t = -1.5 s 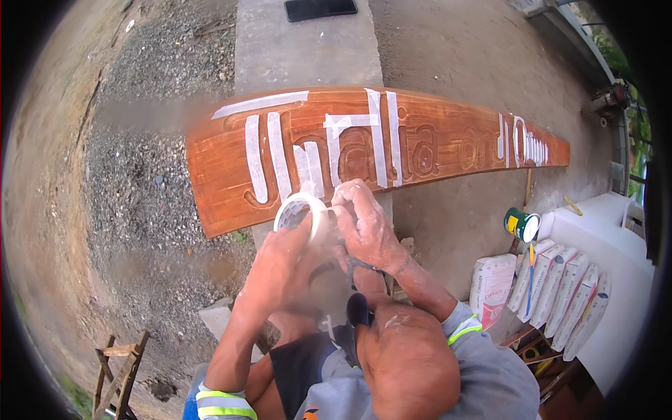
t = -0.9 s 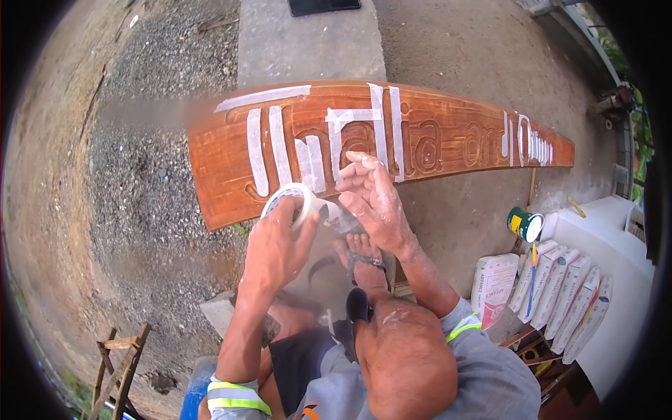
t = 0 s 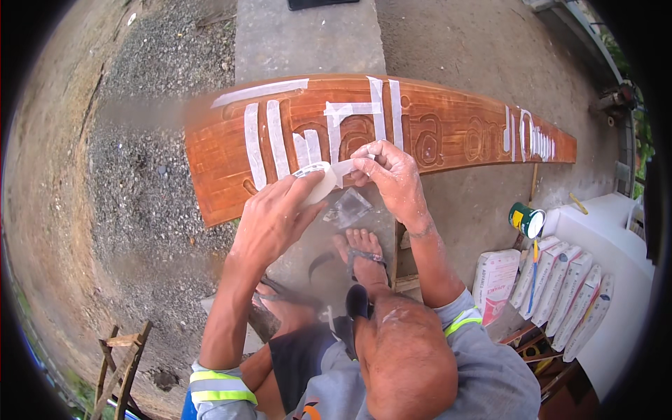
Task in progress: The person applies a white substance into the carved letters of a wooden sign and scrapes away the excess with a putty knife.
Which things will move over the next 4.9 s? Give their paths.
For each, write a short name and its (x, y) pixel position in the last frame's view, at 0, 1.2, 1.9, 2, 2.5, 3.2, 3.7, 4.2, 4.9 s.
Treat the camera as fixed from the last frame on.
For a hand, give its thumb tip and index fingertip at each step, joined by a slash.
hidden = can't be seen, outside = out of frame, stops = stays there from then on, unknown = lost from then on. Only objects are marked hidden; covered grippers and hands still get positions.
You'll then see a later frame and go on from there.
roll of white masking tape: (315, 181) (294, 141) (296, 139) (296, 138) (297, 139) (291, 142) (293, 141) hidden hidden
short strip of masking tape: (343, 168) (359, 128) (359, 126) (359, 126) (359, 127) (355, 126) (356, 126) (350, 126) (350, 130)
left hand: (315, 209)/(314, 180) (334, 146)/(329, 146) (335, 141)/(330, 138) (335, 141)/(330, 139) (335, 143)/(330, 140) (332, 144)/(327, 141) (329, 147)/(327, 142) (322, 134)/(331, 128) (317, 145)/(315, 146)
right hand: (360, 160)/(357, 158) (367, 122)/(373, 121) stops

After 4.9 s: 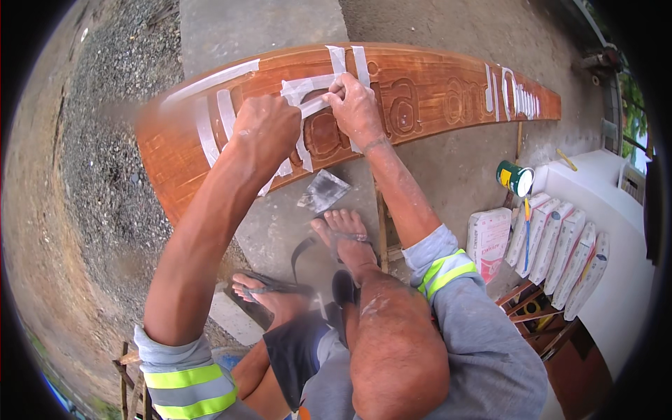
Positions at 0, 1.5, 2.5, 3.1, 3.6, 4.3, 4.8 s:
roll of white masking tape: hidden (239, 144) (222, 129) (226, 126) (235, 125) (144, 187) (196, 173)
short strip of masking tape: (313, 106) (306, 103) (308, 102) (304, 101) (312, 100) (298, 101) (299, 104)
left hand: (277, 129)/(276, 130) (285, 125)/(281, 126) (284, 108)/(279, 103) (283, 102)/(283, 101) (291, 103)/(287, 103) (199, 127)/(198, 117) (189, 162)/(192, 136)
right hand: (325, 96)/(337, 94) (311, 130)/(309, 103) (312, 106)/(308, 98) (300, 102)/(300, 96) (303, 109)/(304, 102) (306, 101)/(303, 98) (307, 104)/(302, 101)

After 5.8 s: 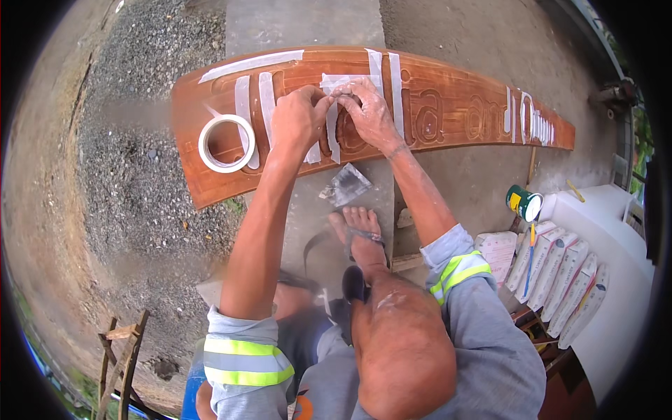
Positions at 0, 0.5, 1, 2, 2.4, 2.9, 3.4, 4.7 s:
left hand: (333, 98)/(320, 98) (330, 104)/(322, 106) (339, 102)/(330, 95) (311, 91)/(308, 96) (325, 103)/(302, 79) (335, 101)/(315, 83) (339, 97)/(316, 78) (333, 110)/(307, 90)

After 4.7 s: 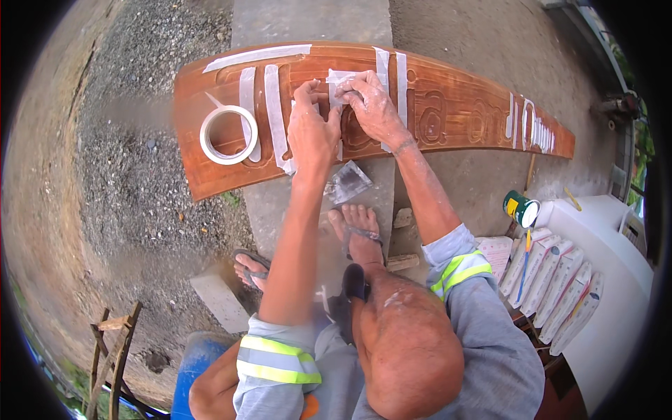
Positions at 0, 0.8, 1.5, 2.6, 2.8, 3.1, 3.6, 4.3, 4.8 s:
left hand: (335, 107)/(310, 86) (333, 99)/(318, 79) (329, 98)/(313, 77) (302, 83)/(276, 59) (288, 86)/(263, 69) (300, 112)/(294, 78) (299, 124)/(299, 90) (292, 128)/(292, 99) (296, 136)/(296, 112)
right hand: (345, 95)/(341, 93) (374, 113)/(370, 96) (355, 126)/(359, 95) (318, 138)/(317, 103) (324, 129)/(334, 95) (363, 120)/(373, 90) (366, 118)/(377, 89) (363, 117)/(365, 89) (363, 110)/(362, 86)

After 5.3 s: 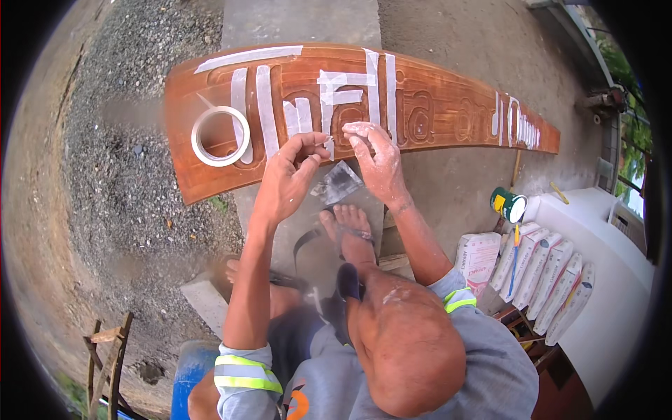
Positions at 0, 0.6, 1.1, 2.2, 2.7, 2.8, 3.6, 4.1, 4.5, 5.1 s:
tiny scrap of masking tape: (328, 142) (341, 152) (334, 152) (326, 155) (326, 161) (324, 161) (327, 164) (325, 165) (329, 169) (302, 149)
left hand: (315, 155)/(319, 138) (332, 164)/(340, 150) (323, 164)/(330, 151) (315, 165)/(323, 156) (317, 164)/(325, 158) (314, 160)/(323, 156) (320, 166)/(317, 166) (313, 164)/(304, 145) (327, 174)/(318, 144) (279, 174)/(252, 146)
right hand: (357, 138)/(354, 124) (354, 148)/(346, 143) (346, 150)/(344, 147) (334, 157)/(334, 151) (337, 164)/(340, 155) (336, 165)/(338, 155) (347, 159)/(351, 152) (335, 169)/(339, 162) (339, 173)/(343, 166) (322, 179)/(308, 148)

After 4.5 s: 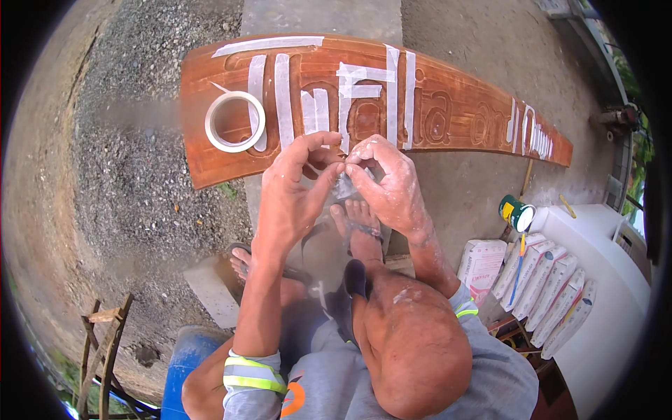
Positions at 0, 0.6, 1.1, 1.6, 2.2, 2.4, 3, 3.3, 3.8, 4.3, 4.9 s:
tiny scrap of masking tape: (344, 163) (318, 140) (297, 153) (191, 175) stops
left hand: (342, 168)/(334, 137) (293, 164)/(267, 134) (296, 155)/(264, 131) (194, 174)/(168, 162) (184, 185)/(156, 170) (217, 184)/(197, 139) (297, 176)/(281, 128) (299, 186)/(290, 142) (309, 170)/(299, 134) (321, 175)/(309, 133) (319, 181)/(301, 124)
right hand: (354, 167)/(358, 161) (337, 173)/(324, 140) (322, 189)/(305, 151) (321, 179)/(308, 136) (320, 171)/(307, 135) (307, 147)/(300, 133) (325, 149)/(323, 137) (328, 159)/(331, 149) (338, 153)/(337, 145) (339, 153)/(344, 143) (338, 151)/(343, 138)

